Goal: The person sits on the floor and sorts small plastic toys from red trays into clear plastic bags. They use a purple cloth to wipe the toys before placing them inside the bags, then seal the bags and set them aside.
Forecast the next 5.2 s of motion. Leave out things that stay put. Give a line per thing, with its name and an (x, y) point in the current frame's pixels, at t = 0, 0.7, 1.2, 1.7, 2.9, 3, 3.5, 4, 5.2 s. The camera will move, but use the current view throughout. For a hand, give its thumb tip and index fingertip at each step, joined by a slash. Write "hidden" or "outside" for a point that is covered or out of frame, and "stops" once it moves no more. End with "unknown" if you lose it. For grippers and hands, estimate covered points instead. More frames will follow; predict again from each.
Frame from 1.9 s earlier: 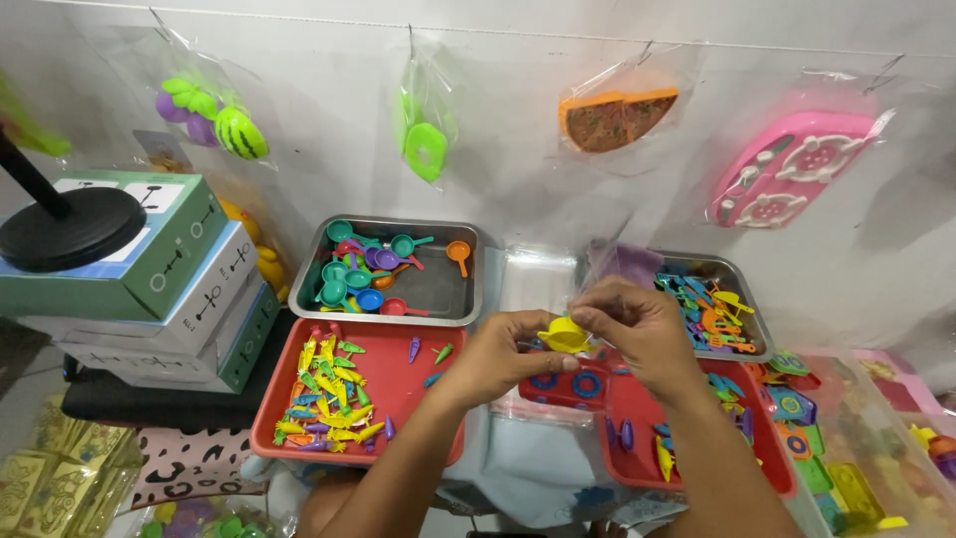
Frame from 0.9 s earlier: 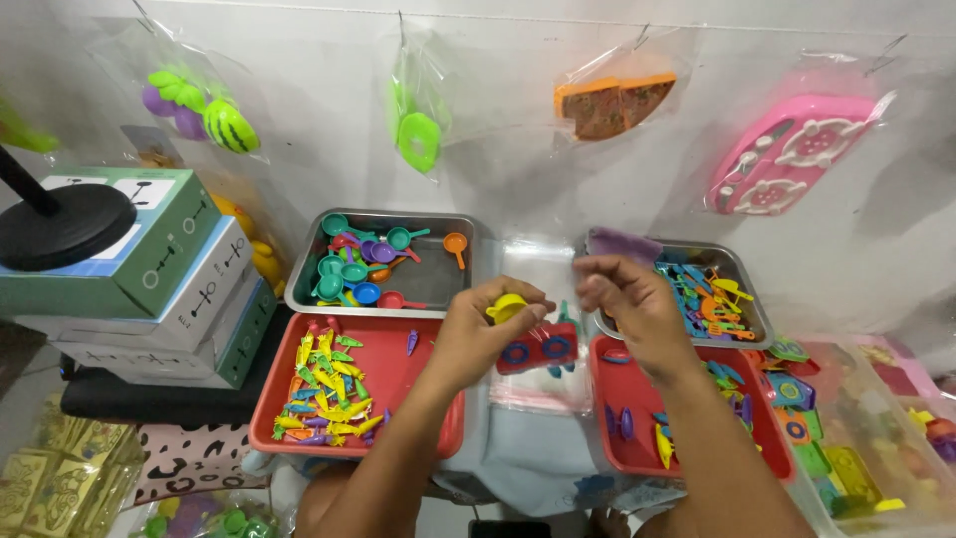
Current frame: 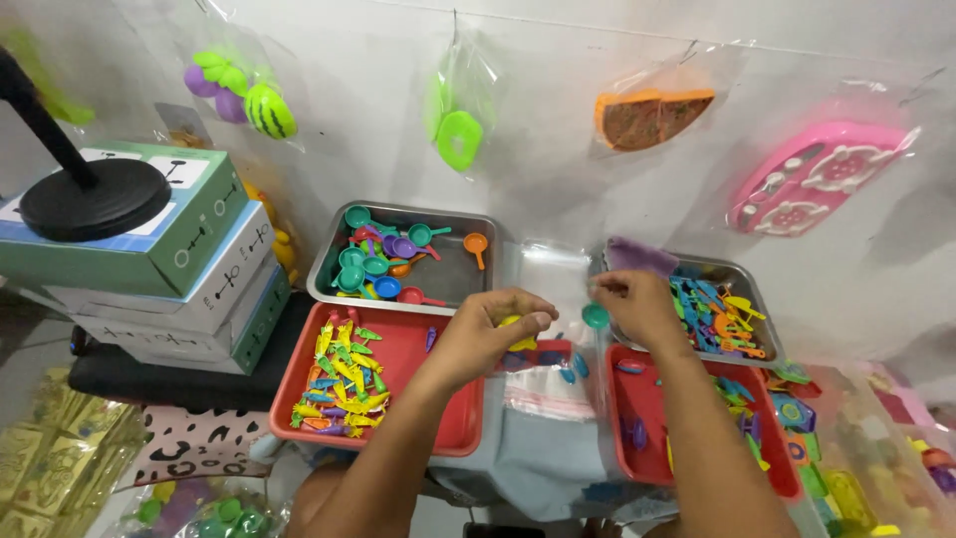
clear plastic bag: (530, 306) (613, 310) (608, 308) (599, 307) (566, 301) (572, 304) (597, 314) (581, 291) (516, 242)
red toy stove with blue burners: (538, 354) (565, 369) (563, 367) (561, 369) (550, 368) (553, 368) (577, 372) (567, 357) (523, 332)
yellow toy pot: (518, 333) (547, 361) (546, 363) (545, 367) (540, 354) (541, 355) (562, 338) (544, 317) (500, 297)
teal toy frying pan: (596, 315) (684, 258) (670, 258) (627, 274) (582, 297) (584, 303) (593, 330) (586, 325) (539, 301)
pair of blue toy fish: (574, 369) (574, 369) (574, 369) (574, 369) hidden hidden hidden hidden (596, 326)
left hand: (549, 323)/(551, 310) (580, 345)/(583, 332) (582, 353)/(588, 334) (582, 355)/(587, 339) (575, 322)/(576, 315) (573, 326)/(575, 314) (581, 356)/(584, 323) (572, 328)/(571, 298) (532, 292)/(530, 270)
right hand: (598, 296)/(596, 288) (732, 268)/(743, 256) (721, 251)/(721, 239) (654, 260)/(655, 250) (591, 301)/(596, 259) (597, 292)/(589, 278) (635, 276)/(627, 274) (593, 311)/(592, 290) (605, 327)/(600, 308)

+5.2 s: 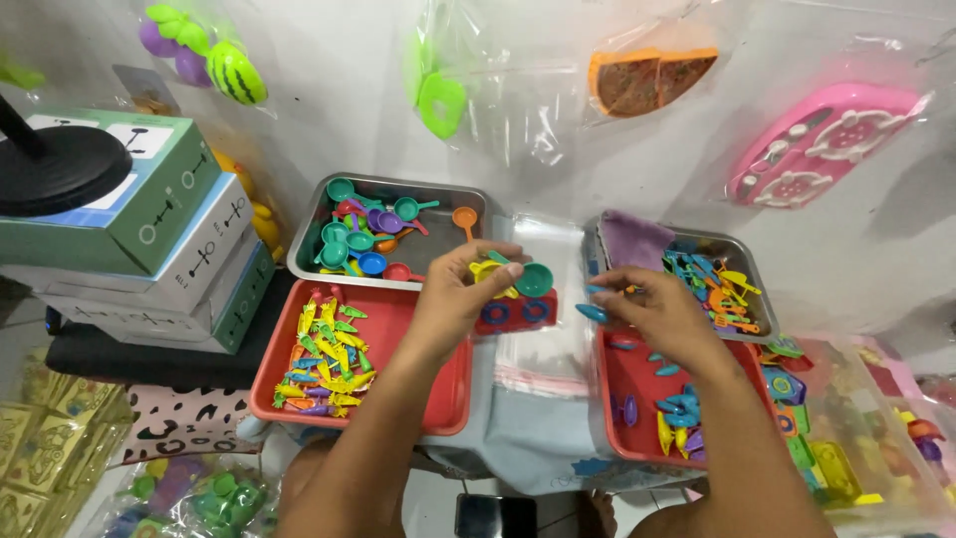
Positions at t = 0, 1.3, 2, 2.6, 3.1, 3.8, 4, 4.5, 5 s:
clear plastic bag: (508, 217) (621, 276) (621, 293) (624, 300) (619, 304) (581, 278) (575, 286) (588, 274) (574, 268)
red toy stove with blue burners: (515, 312) (565, 342) hidden hidden hidden (547, 352) (549, 349) (562, 343) (558, 334)
yellow toy pot: (491, 275) (548, 317) (559, 346) (554, 354) (554, 359) (542, 334) (541, 332) (546, 299) (538, 291)
teal toy frying pan: (532, 279) (585, 331) (584, 343) (581, 355) (584, 361) (576, 335) (577, 332) (590, 313) (584, 300)
pair of blue toy fish: (593, 305) (746, 219) (700, 243) (706, 253) (677, 266) (599, 288) (599, 283) (595, 279) (574, 276)
left hand: (525, 271)/(523, 246) (575, 318)/(591, 307) (585, 318)/(598, 302) (589, 336)/(598, 324) (590, 341)/(601, 327) (570, 296)/(578, 283) (571, 292)/(578, 276) (578, 312)/(575, 280) (572, 304)/(559, 259)
right hand: (602, 305)/(597, 286) (747, 243)/(780, 202) (691, 267)/(716, 236) (688, 274)/(706, 245) (679, 277)/(684, 260) (623, 274)/(684, 172) (588, 314)/(589, 281) (601, 310)/(606, 251) (588, 313)/(593, 275)

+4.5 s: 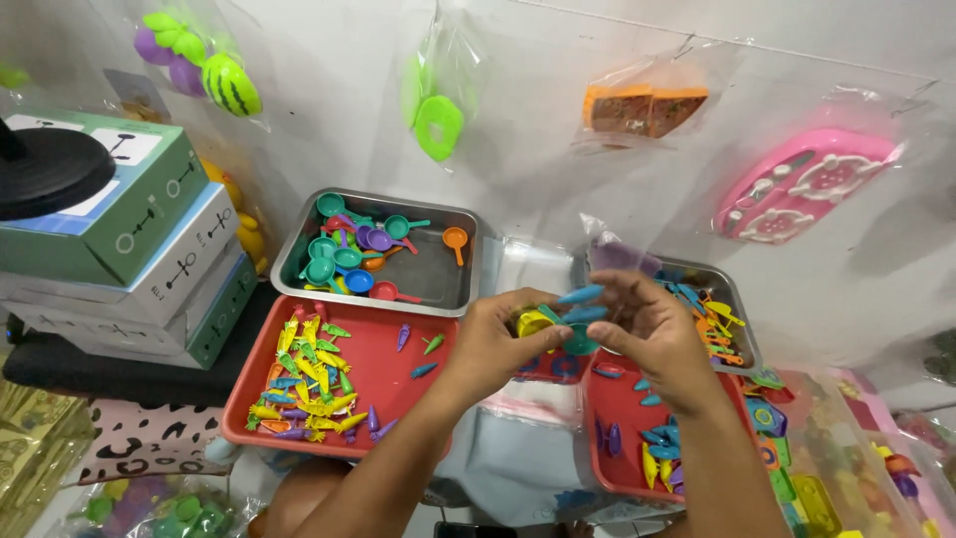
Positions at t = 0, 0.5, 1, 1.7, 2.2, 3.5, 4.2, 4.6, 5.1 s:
clear plastic bag: (575, 299) (562, 293) (584, 281) (588, 278) (593, 279) (479, 198) (481, 228) (541, 262) (623, 301)
red toy stove with blue burners: (548, 368) (545, 359) (547, 362) (547, 371) (552, 359) (481, 302) (483, 323) (527, 341) (559, 364)
yellow toy pot: (533, 323) (526, 315) (534, 324) (536, 327) (534, 320) (451, 273) (460, 289) (508, 307) (544, 330)
teal toy frying pan: (577, 338) (571, 325) (572, 334) (577, 340) (582, 339) (505, 268) (513, 293) (559, 314) (589, 346)
pair of blue toy fish: (583, 305) (562, 300) (566, 313) (563, 308) (570, 311) (477, 247) (488, 266) (537, 289) (578, 325)
pair of small red toy pieces: hidden hidden hidden hidden hidden (510, 327) (576, 297) (619, 277) (765, 285)
left hand: (566, 337)/(562, 304) (559, 329)/(547, 284) (563, 344)/(552, 292) (560, 347)/(550, 308) (563, 343)/(556, 296) (473, 264)/(470, 238) (484, 284)/(481, 252) (537, 307)/(533, 281) (572, 342)/(578, 312)
right hand: (588, 335)/(593, 276) (575, 338)/(580, 300) (572, 317)/(576, 290) (566, 305)/(575, 296) (588, 302)/(586, 289) (550, 291)/(547, 273) (510, 338)/(508, 328) (618, 292)/(623, 274) (746, 299)/(765, 279)

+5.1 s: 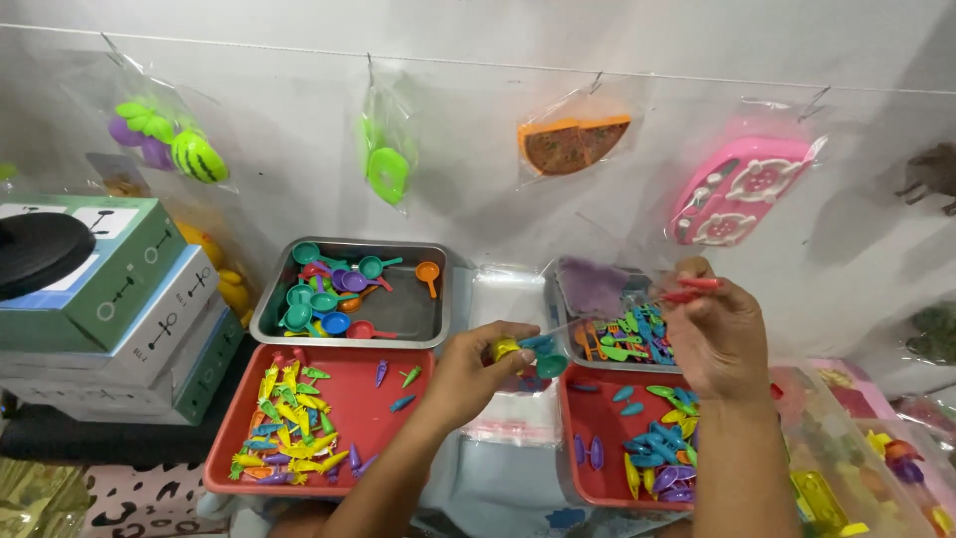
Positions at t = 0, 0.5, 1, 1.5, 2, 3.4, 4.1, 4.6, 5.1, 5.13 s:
clear plastic bag: (575, 317) (585, 330) (555, 343) (538, 346) (525, 352) (508, 354) (523, 338) (539, 333) (521, 342) (521, 342)
red toy stove with blue burners: (523, 383) (530, 385) hidden hidden hidden hidden (504, 394) (513, 398) (509, 393) (509, 390)
yellow toy pot: (506, 351) (514, 356) (516, 384) (501, 385) (498, 390) (484, 391) (497, 381) (509, 381) (498, 369) (497, 366)
teal toy frying pan: (550, 363) (555, 364) (555, 395) (539, 399) (534, 399) (527, 398) (534, 376) (547, 381) (539, 374) (537, 370)
pair of blue toy fish: (538, 344) (541, 345) (543, 378) (528, 387) (523, 389) (512, 390) (525, 368) (539, 368) (527, 358) (526, 355)
pair of small red toy pieces: (690, 290) (708, 321) (584, 306) (574, 288) (571, 306) (508, 317) (529, 300) (523, 341) (515, 331) (513, 332)
left hand: (533, 360)/(537, 332) (534, 365)/(539, 336) (538, 350)/(546, 333) (535, 353)/(537, 338) (527, 343)/(538, 332) (515, 329)/(520, 319) (526, 350)/(528, 340) (529, 362)/(529, 347) (511, 325)/(527, 321) (512, 326)/(526, 321)
right hand: (684, 305)/(697, 285) (703, 337)/(713, 315) (594, 324)/(596, 308) (582, 302)/(587, 286) (579, 317)/(583, 298) (521, 367)/(542, 261) (550, 315)/(554, 300) (572, 299)/(572, 291) (527, 329)/(529, 302) (526, 330)/(526, 306)

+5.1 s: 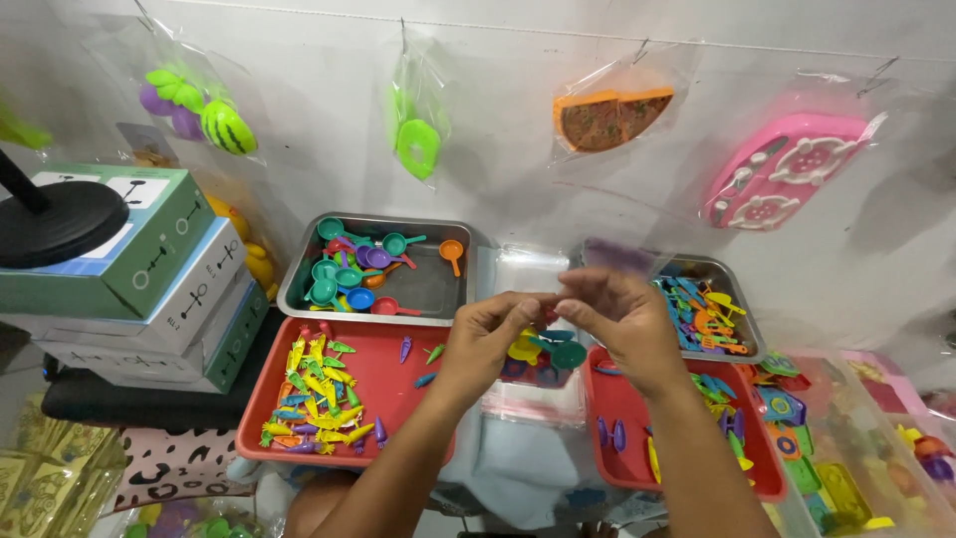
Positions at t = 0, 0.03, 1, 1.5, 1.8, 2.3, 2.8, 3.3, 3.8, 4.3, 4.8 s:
clear plastic bag: (548, 321) (548, 321) (588, 271) (565, 286) (558, 294) (562, 287) (563, 288) (550, 302) (546, 332) (545, 331) (578, 331)
red toy stove with blue burners: (535, 372) (535, 369) (549, 366) (539, 355) (544, 363) (550, 366) (546, 358) (521, 350) (539, 355) (558, 360) (578, 366)
yellow toy pot: (524, 348) (523, 345) (542, 322) (527, 323) (528, 337) (535, 341) (531, 340) (522, 337) (534, 337) (528, 330) (559, 327)
teal toy frying pan: (566, 354) (565, 350) (584, 343) (571, 340) (572, 344) (577, 351) (573, 352) (558, 351) (563, 349) (563, 337) (606, 332)
pair of blue toy fish: (554, 338) (553, 335) (576, 325) (562, 319) (559, 326) (568, 335) (565, 335) (553, 335) (558, 335) (556, 326) (592, 310)
pair of small red toy pieces: (545, 309) (543, 311) (554, 304) (541, 304) (535, 314) (538, 318) (544, 322) (534, 321) (539, 327) (551, 314) (565, 301)
left hand: (539, 303)/(555, 299) (540, 304)/(555, 299) (559, 352)/(547, 301) (546, 315)/(546, 284) (524, 295)/(538, 290) (528, 296)/(540, 298) (534, 303)/(536, 293) (527, 299)/(516, 269) (525, 342)/(524, 300) (518, 321)/(519, 316) (568, 373)/(556, 297)
right hand: (556, 308)/(558, 280) (554, 309)/(555, 285) (572, 306)/(579, 297) (586, 307)/(584, 298) (590, 305)/(586, 299) (600, 312)/(593, 307) (594, 320)/(592, 311) (595, 312)/(592, 291) (583, 326)/(584, 297) (584, 317)/(582, 302) (623, 284)/(619, 278)

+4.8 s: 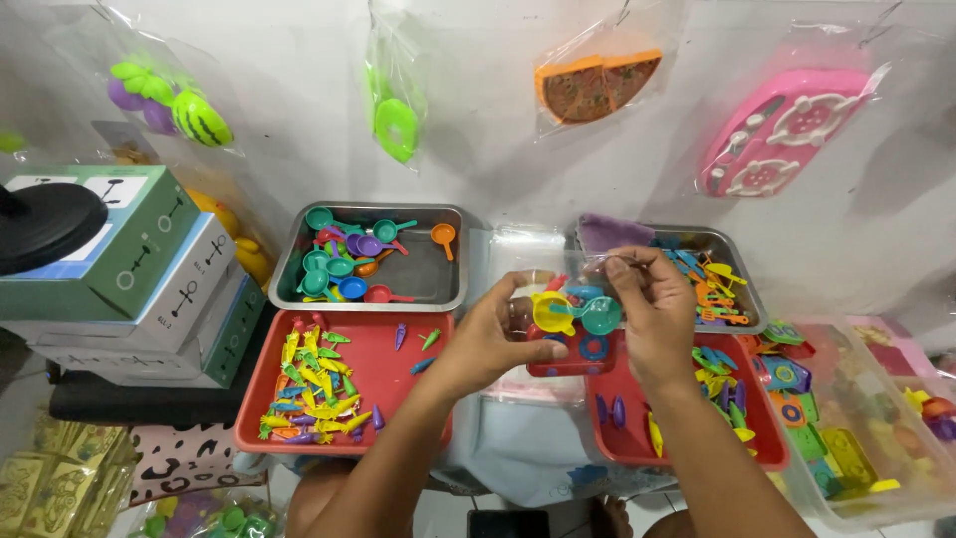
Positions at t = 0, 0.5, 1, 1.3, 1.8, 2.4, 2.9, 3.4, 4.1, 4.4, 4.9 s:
clear plastic bag: (571, 314) (528, 266) (542, 285) (534, 285) (531, 293) (528, 303) (522, 308) (526, 311) (528, 310) stops
red toy stove with blue burners: (572, 350) (539, 297) (546, 319) (545, 319) (547, 329) (538, 331) (528, 332) (531, 333) stops
yellow toy pot: (551, 311) (506, 263) (517, 276) (512, 279) (511, 290) (518, 292) (522, 300) (526, 301) stops
teal toy frying pan: (599, 314) (552, 258) (562, 267) (556, 273) (553, 286) (537, 299) hidden hidden hidden hidden hidden
pair of blue toy fish: (584, 291) (540, 237) (541, 250) (540, 255) (538, 261) hidden hidden hidden hidden hidden hidden
pair of small red toy pieces: (556, 284) (507, 236) (512, 249) (510, 254) (506, 263) hidden hidden hidden hidden hidden hidden
left hand: (561, 357)/(547, 280) (529, 295)/(524, 269) (529, 300)/(525, 274) (523, 306)/(530, 278) (536, 329)/(529, 269) (523, 289)/(546, 281) (504, 294)/(550, 284) (506, 293)/(549, 281) (506, 293)/(541, 276) (507, 291)/(541, 274) (509, 291)/(550, 274)
right hand: (615, 263)/(610, 257) (559, 319)/(595, 232) (562, 318)/(570, 255) (557, 323)/(578, 243) (562, 328)/(583, 240) (505, 351)/(528, 254) (498, 349)/(508, 260) (503, 351)/(512, 262) (505, 350)/(513, 263) (505, 347)/(515, 263) (510, 342)/(520, 255)

